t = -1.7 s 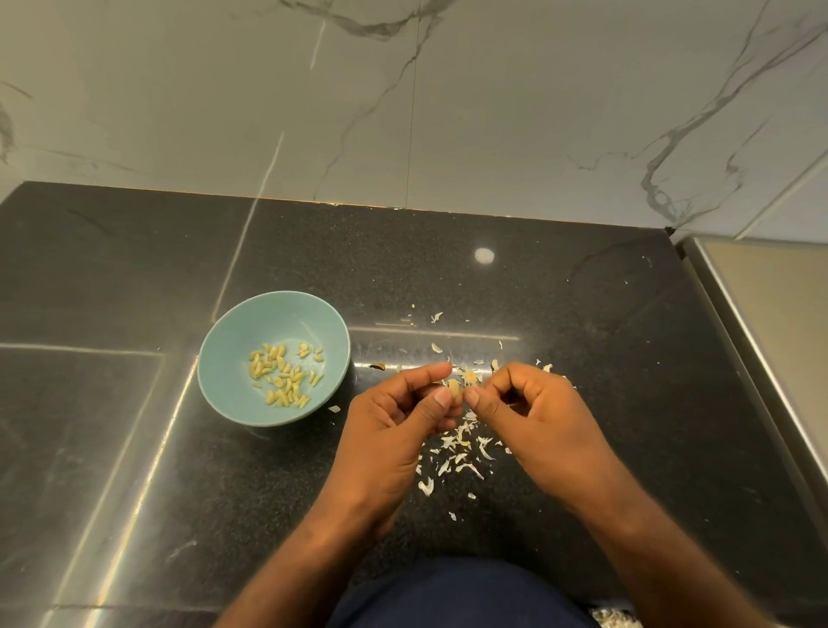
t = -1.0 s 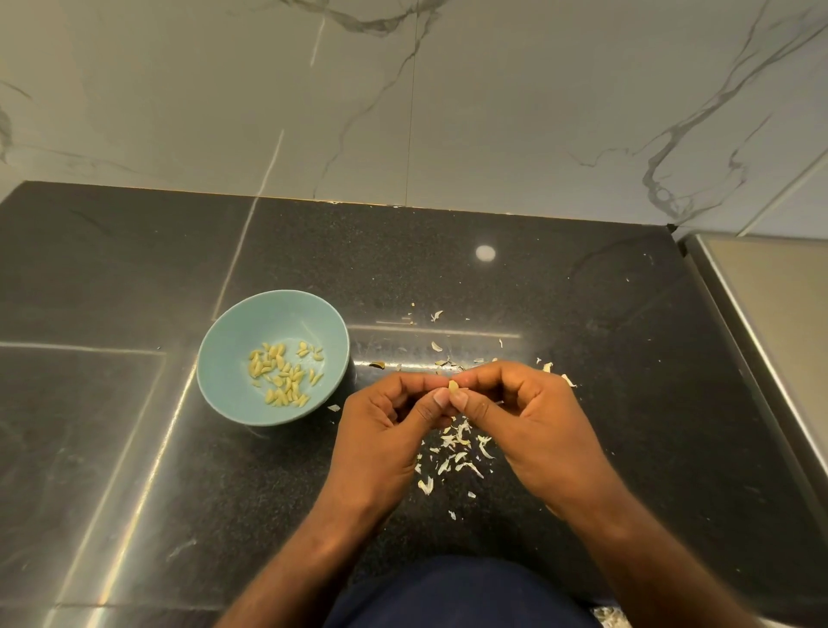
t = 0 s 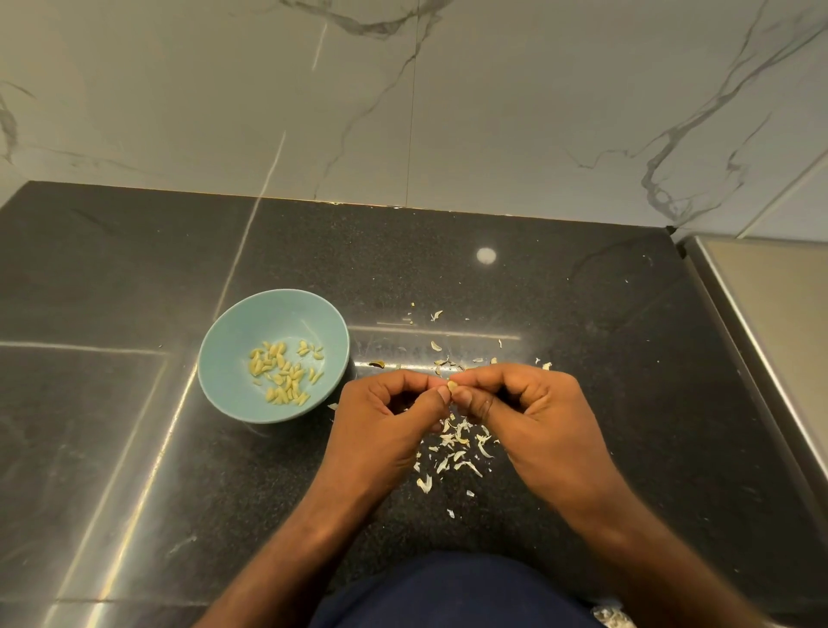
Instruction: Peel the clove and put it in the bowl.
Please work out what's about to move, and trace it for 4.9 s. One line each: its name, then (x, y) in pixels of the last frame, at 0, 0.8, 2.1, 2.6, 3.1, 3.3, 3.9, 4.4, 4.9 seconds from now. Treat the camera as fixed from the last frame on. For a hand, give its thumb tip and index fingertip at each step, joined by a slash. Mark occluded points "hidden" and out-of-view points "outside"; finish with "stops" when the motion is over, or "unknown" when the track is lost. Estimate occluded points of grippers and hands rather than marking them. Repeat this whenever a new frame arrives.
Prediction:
left hand: (448, 388)/(456, 388) (451, 401)/(459, 383) (447, 380)/(451, 370) (453, 388)/(459, 383) stops
right hand: (456, 397)/(449, 379) (463, 390)/(456, 400) (476, 386)/(467, 352) (462, 391)/(451, 383) (462, 392)/(455, 383) (459, 393)/(455, 384) (457, 389)/(448, 375) (461, 393)/(457, 373) (462, 390)/(455, 388)

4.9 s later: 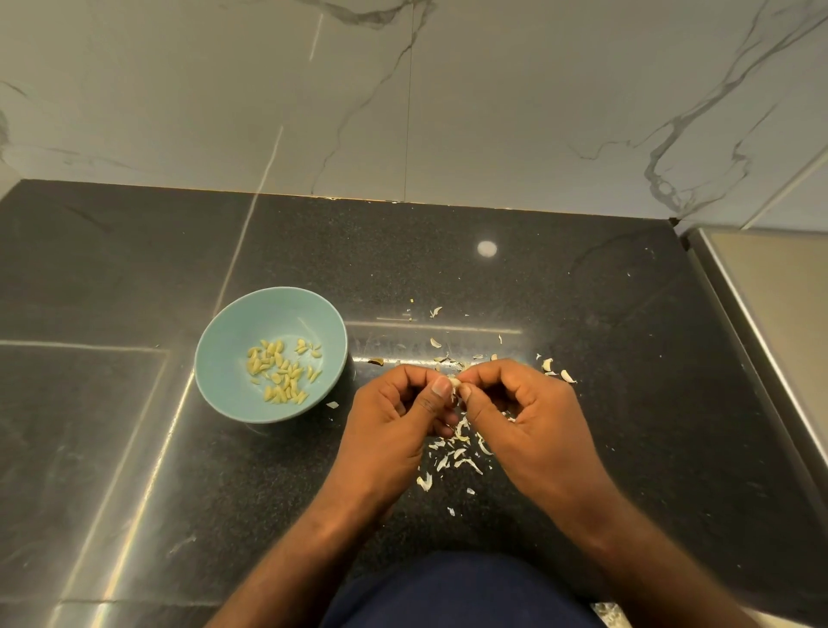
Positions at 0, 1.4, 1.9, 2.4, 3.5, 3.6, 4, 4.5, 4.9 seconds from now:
left hand: (447, 382)/(456, 388) (444, 387)/(458, 387) (444, 387)/(448, 380) (448, 391)/(453, 387) (434, 361)/(435, 415) (432, 354)/(432, 410) (434, 369)/(436, 408) (437, 375)/(437, 410) (431, 371)/(424, 414)
right hand: (460, 390)/(454, 389) (454, 391)/(453, 397) (470, 381)/(466, 368) (451, 391)/(461, 418) (447, 388)/(454, 416) (462, 382)/(468, 418) (482, 372)/(472, 362) (446, 400)/(439, 405) (461, 389)/(451, 397)

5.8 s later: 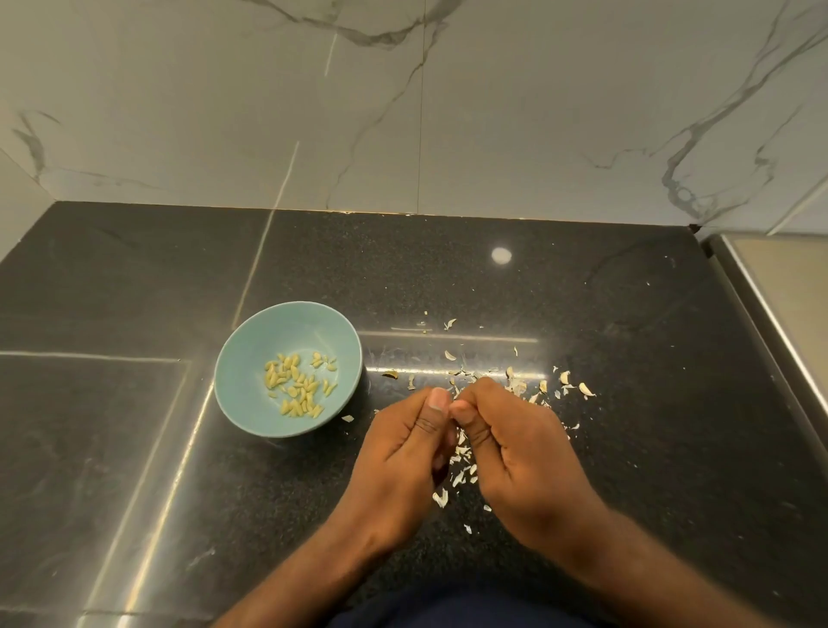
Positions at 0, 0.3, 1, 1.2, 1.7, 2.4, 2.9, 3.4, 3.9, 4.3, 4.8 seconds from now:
small pale garlic clove: (452, 403) (459, 394) (469, 397) (467, 398) (494, 377) (484, 385) (476, 393) (472, 402) (465, 392) (467, 401) (466, 403)
left hand: (449, 386)/(451, 451) (447, 382)/(460, 427) (463, 397)/(473, 408) (460, 393)/(469, 407) (438, 393)/(454, 409) (471, 392)/(485, 377) (468, 400)/(479, 382) (465, 411)/(474, 387) (460, 402)/(471, 375) (455, 402)/(471, 378) (445, 399)/(467, 384)
right hand: (455, 401)/(457, 433) (463, 396)/(460, 414) (477, 401)/(466, 382) (480, 405)/(465, 386) (500, 386)/(489, 369) (498, 395)/(487, 381) (477, 400)/(473, 399) (476, 404)/(472, 407) (476, 393)/(462, 396) (477, 402)/(463, 399) (478, 403)/(459, 406)

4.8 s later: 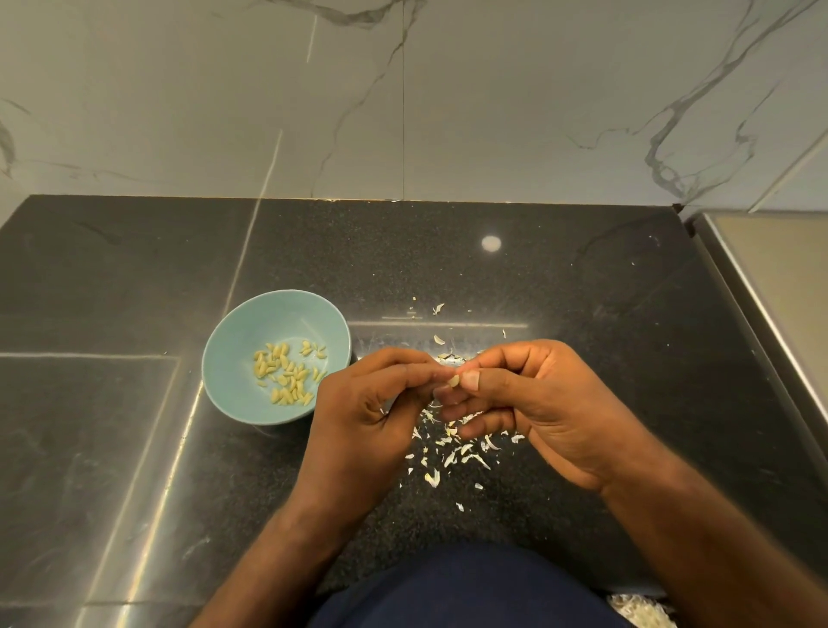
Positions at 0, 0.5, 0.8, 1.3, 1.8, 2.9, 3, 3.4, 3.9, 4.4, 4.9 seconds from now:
small pale garlic clove: (453, 381) (462, 374) (469, 370) (463, 366) (469, 366) (449, 358) (453, 363) (462, 370) (459, 410) stops
left hand: (432, 379)/(452, 362) (448, 377)/(460, 357) (462, 371)/(472, 356) (456, 365)/(466, 359) (464, 378)/(468, 365) (442, 360)/(453, 355) (445, 364)/(453, 358) (448, 368)/(458, 366) (451, 421)/(457, 412) (461, 425)/(465, 416) (450, 407)/(450, 411)
right hand: (463, 380)/(446, 385) (467, 377)/(455, 384) (457, 373)/(461, 378) (496, 364)/(490, 365) (470, 381)/(463, 375) (468, 381)/(471, 355) (458, 386)/(458, 358) (470, 376)/(460, 368) (466, 412)/(457, 399) (469, 420)/(456, 406) (460, 420)/(447, 401)

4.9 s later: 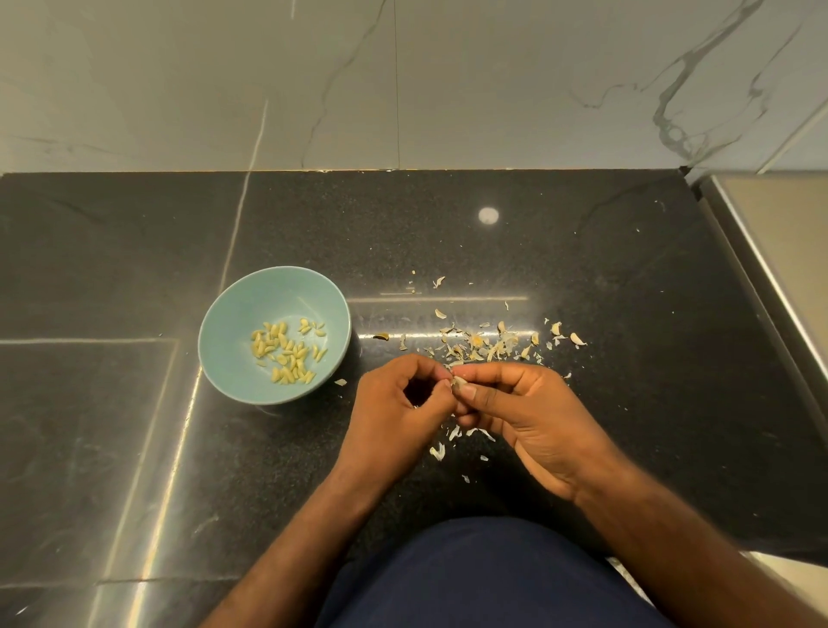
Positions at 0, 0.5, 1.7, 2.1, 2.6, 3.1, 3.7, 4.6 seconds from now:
small pale garlic clove: (458, 385) (466, 376) (456, 383) (442, 377) (400, 377) (368, 377) (423, 371) (429, 361)
left hand: (455, 382)/(454, 385) (457, 380)/(462, 358) (463, 379)/(462, 394) (432, 373)/(442, 388) (385, 389)/(397, 409) (366, 399)/(375, 391) (418, 379)/(423, 372) (404, 378)/(410, 359)
right hand: (465, 394)/(452, 375) (472, 383)/(463, 366) (469, 390)/(461, 373) (464, 383)/(460, 362) (460, 380)/(453, 369) (366, 366)/(371, 370) (429, 382)/(422, 373) (439, 368)/(425, 361)

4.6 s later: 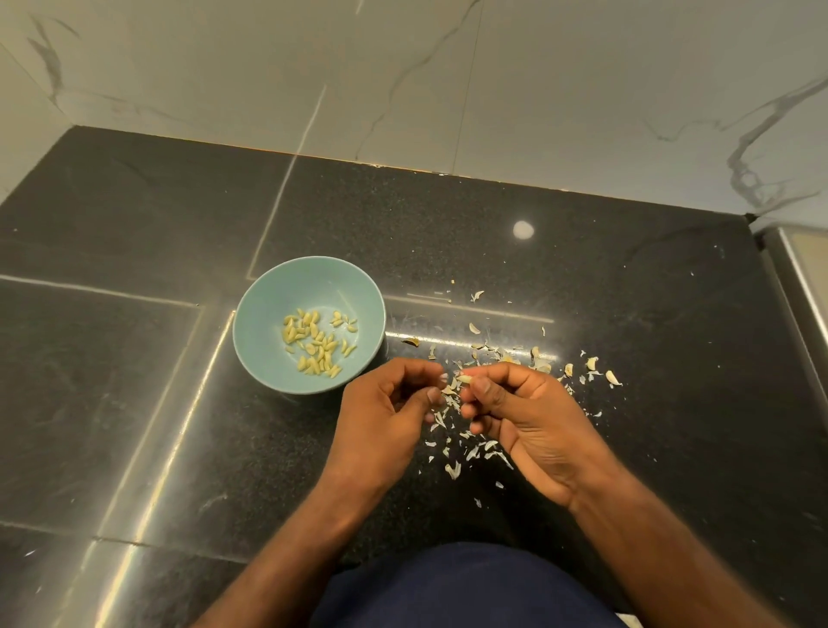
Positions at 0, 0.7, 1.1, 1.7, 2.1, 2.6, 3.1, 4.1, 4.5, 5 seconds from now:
small pale garlic clove: (464, 379) (457, 384) (459, 376) (462, 382) (456, 390) (459, 382) (456, 378) (292, 369) stops
left hand: (435, 392)/(445, 373) (451, 388)/(454, 392) (457, 385)/(462, 378) (453, 384)/(467, 383) (449, 392)/(456, 399) (447, 380)/(452, 395) (427, 370)/(425, 420) (473, 397)/(471, 385) (514, 405)/(502, 421) (506, 409)/(506, 405)
right hand: (474, 388)/(460, 378) (464, 386)/(449, 376) (465, 383)/(447, 358) (458, 392)/(444, 361) (462, 396)/(447, 358) (464, 393)/(448, 364) (454, 377)/(446, 388) (535, 419)/(528, 371) (576, 379)/(577, 370) (550, 398)/(550, 405)

